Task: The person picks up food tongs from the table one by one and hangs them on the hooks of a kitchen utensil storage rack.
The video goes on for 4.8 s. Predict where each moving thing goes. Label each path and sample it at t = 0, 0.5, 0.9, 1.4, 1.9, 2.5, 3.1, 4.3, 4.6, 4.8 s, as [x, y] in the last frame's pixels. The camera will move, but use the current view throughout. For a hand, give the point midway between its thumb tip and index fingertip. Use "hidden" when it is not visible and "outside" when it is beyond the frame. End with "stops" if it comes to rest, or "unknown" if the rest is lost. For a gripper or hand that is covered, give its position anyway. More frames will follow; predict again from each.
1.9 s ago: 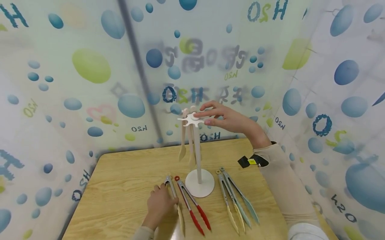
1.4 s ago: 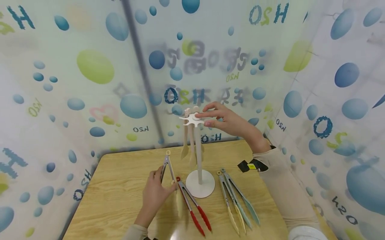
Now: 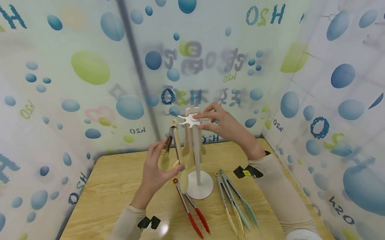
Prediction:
cream-yellow tongs: [178, 152] [180, 153] [181, 153] [183, 153] [187, 151] [187, 150] [187, 148] [185, 149] [182, 148] [182, 148]
left hand: [171, 152] [174, 152] [176, 153] [177, 152] [180, 150] [179, 149] [180, 149] [176, 149] [167, 157] [167, 167]
right hand: [193, 122] [193, 122] [193, 123] [192, 123] [192, 122] [198, 118] [202, 121] [194, 122] stops

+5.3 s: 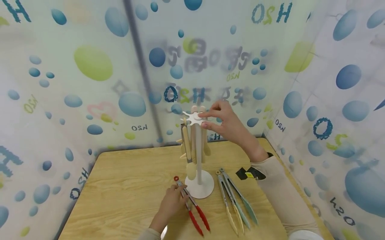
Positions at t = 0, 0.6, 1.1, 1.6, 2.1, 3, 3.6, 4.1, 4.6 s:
red tongs: [191, 204] [191, 204] [191, 204] [191, 203] [190, 203] [186, 200] [178, 191] [171, 182] [168, 174]
left hand: [184, 192] [187, 195] [187, 196] [188, 195] [186, 193] [180, 184] [170, 174] [166, 167] [161, 160]
right hand: [197, 122] [197, 123] [195, 122] [193, 121] [190, 122] [190, 122] [188, 123] [189, 122] [194, 120]

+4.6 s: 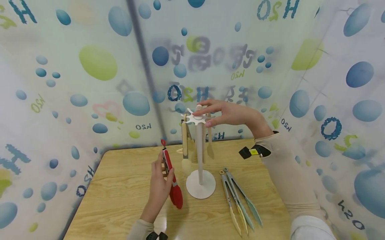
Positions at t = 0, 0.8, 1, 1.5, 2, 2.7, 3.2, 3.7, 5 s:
red tongs: [171, 174] [167, 165] [167, 162] [175, 160] [181, 156] [184, 154] [187, 155] [188, 151] [191, 150]
left hand: [164, 160] [160, 153] [161, 151] [171, 149] [177, 145] [181, 144] [184, 145] stops
right hand: [197, 120] [195, 120] [195, 121] [194, 119] [193, 120] [192, 122] [192, 122] [199, 116] [231, 189]

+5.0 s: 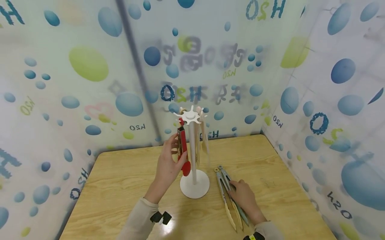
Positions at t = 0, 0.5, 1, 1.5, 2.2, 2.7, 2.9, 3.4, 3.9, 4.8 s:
light blue tongs: [233, 193] [233, 193] [233, 193] [234, 194] [236, 193] [238, 189] [238, 188] [239, 184] [236, 172] [230, 156]
left hand: [179, 143] [169, 132] [181, 120] [182, 115] [181, 116] [181, 117] [182, 118] [183, 119] [186, 119] [188, 119]
right hand: [226, 186] [226, 187] [227, 187] [227, 182] [226, 177] [227, 169] [227, 168] [229, 161] [227, 151] [222, 140]

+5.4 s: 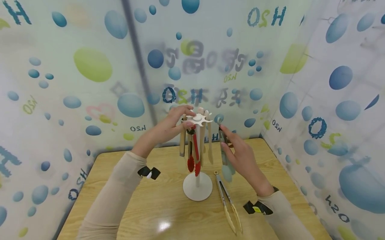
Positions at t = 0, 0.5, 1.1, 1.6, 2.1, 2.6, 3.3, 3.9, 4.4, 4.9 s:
light blue tongs: [225, 151] [221, 150] [217, 151] [213, 150] [209, 149] [207, 149] [206, 145] stops
right hand: [218, 136] [214, 135] [209, 136] [208, 136] [207, 135] [206, 135] [215, 147] [217, 181] [216, 187] [215, 188]

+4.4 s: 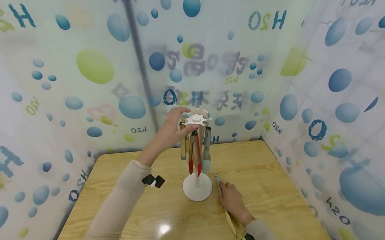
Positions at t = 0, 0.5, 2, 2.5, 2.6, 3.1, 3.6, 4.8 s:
pale yellow tongs: [227, 203] [227, 203] [228, 203] [229, 193] [229, 188] [232, 168] [230, 153] [218, 151]
right hand: [216, 189] [216, 189] [217, 187] [221, 174] [222, 171] [225, 155] [224, 144] [213, 146]

